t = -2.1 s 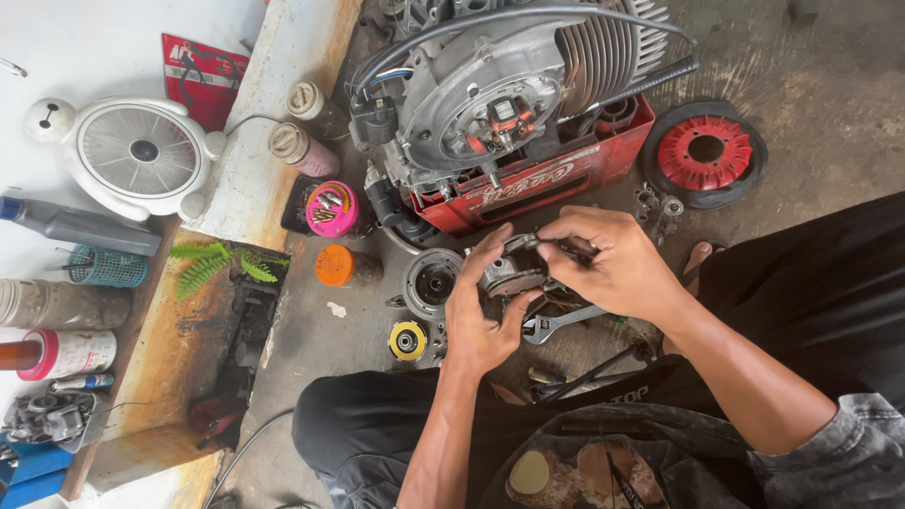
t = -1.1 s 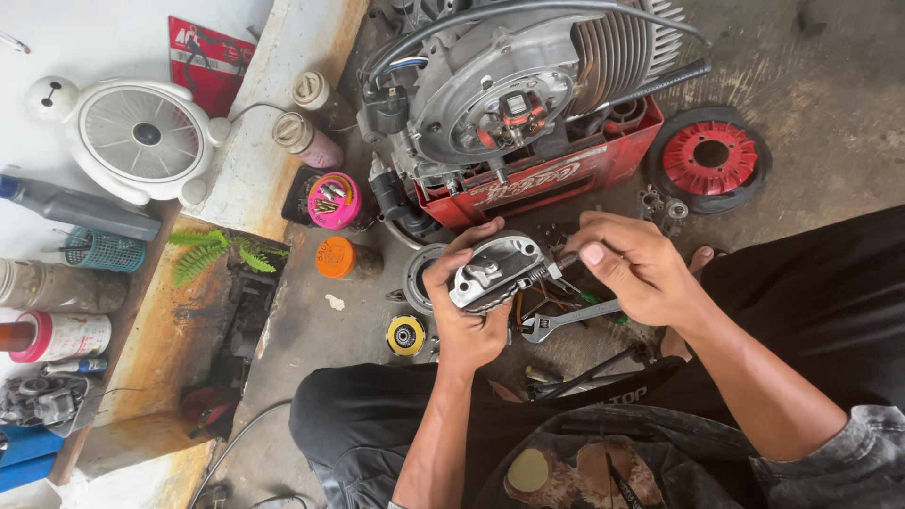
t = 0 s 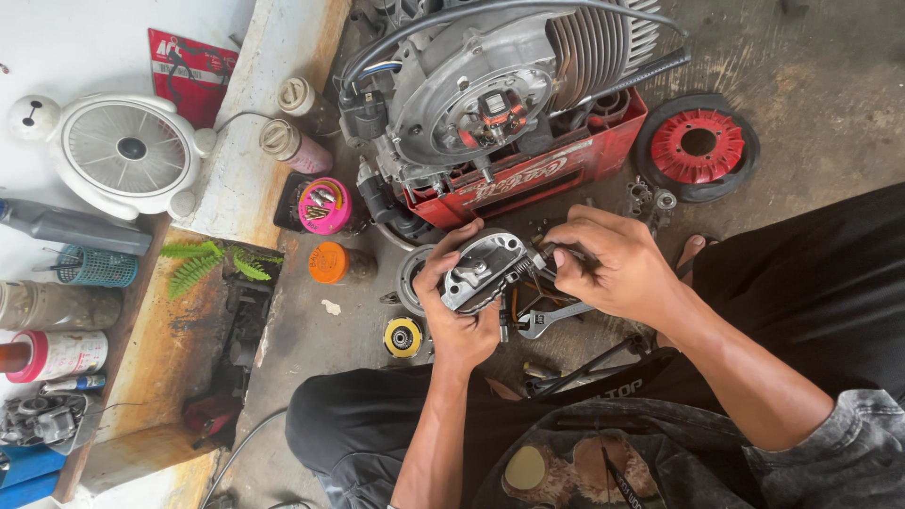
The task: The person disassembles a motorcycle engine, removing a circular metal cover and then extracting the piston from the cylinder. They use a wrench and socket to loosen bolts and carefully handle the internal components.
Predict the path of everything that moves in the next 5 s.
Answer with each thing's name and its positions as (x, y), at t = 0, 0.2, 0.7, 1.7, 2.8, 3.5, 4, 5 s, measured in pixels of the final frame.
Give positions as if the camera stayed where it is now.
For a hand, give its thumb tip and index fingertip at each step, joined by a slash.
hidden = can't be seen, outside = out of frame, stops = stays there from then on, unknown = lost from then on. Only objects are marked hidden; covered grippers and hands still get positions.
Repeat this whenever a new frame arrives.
gray metal gear selector housing: (485, 270) (485, 270) (485, 268) (481, 260) (431, 255) (424, 249) (433, 249) (439, 250)
left hand: (497, 276)/(456, 255) (498, 275)/(457, 257) (486, 267)/(451, 264) (483, 263)/(459, 248) (441, 260)/(395, 236) (439, 260)/(389, 233) (446, 261)/(399, 233) (450, 261)/(406, 233)
right hand: (557, 243)/(547, 248) (557, 244)/(546, 247) (552, 263)/(541, 259) (520, 282)/(510, 261) (551, 255)/(559, 242) (565, 258)/(562, 255) (556, 261)/(557, 257) (565, 253)/(560, 245)

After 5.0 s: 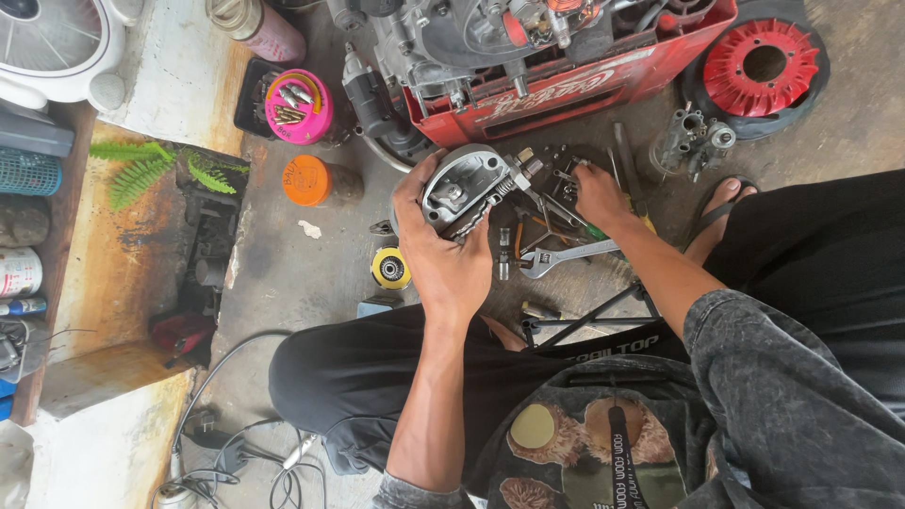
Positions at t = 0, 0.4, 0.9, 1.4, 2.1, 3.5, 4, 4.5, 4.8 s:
gray metal gear selector housing: (468, 188) (471, 189) (477, 186) (485, 189) (483, 207) (496, 198) (464, 196) (467, 194) (475, 193)
left hand: (480, 203)/(426, 162) (481, 204)/(428, 164) (487, 202)/(437, 161) (490, 204)/(446, 157) (472, 208)/(444, 177) (484, 210)/(464, 163) (474, 208)/(425, 162) (486, 211)/(426, 158) (498, 214)/(435, 157)
right hand: (582, 184)/(576, 174) (579, 185)/(570, 179) (575, 188)/(575, 177) (570, 176)/(570, 170) (595, 90)/(561, 154) (570, 169)/(571, 224) (550, 229)/(545, 216) (544, 224)/(528, 213) (555, 209)/(538, 195)

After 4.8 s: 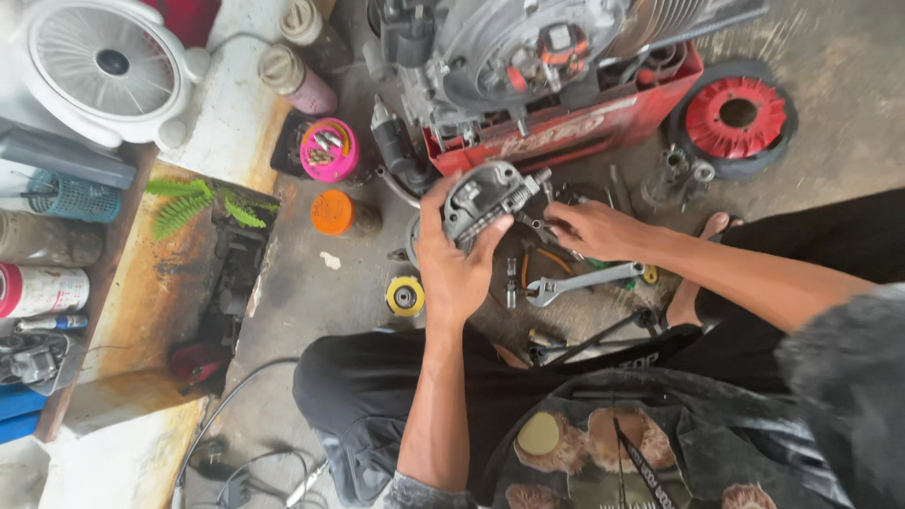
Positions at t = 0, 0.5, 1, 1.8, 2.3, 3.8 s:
gray metal gear selector housing: (486, 199) (498, 208) (514, 208) (523, 213) (527, 216) (518, 215)
three-way socket wrench: (559, 226) (635, 149) (675, 139) (666, 153) (664, 163) (663, 176)
left hand: (506, 217)/(455, 171) (505, 223)/(466, 183) (531, 224)/(490, 190) (540, 228)/(502, 186) (541, 222)/(512, 193) (531, 219)/(499, 192)
right hand: (557, 233)/(542, 221) (642, 161)/(627, 152) (654, 158)/(660, 135) (646, 172)/(655, 154) (639, 171)/(653, 154) (637, 184)/(626, 165)

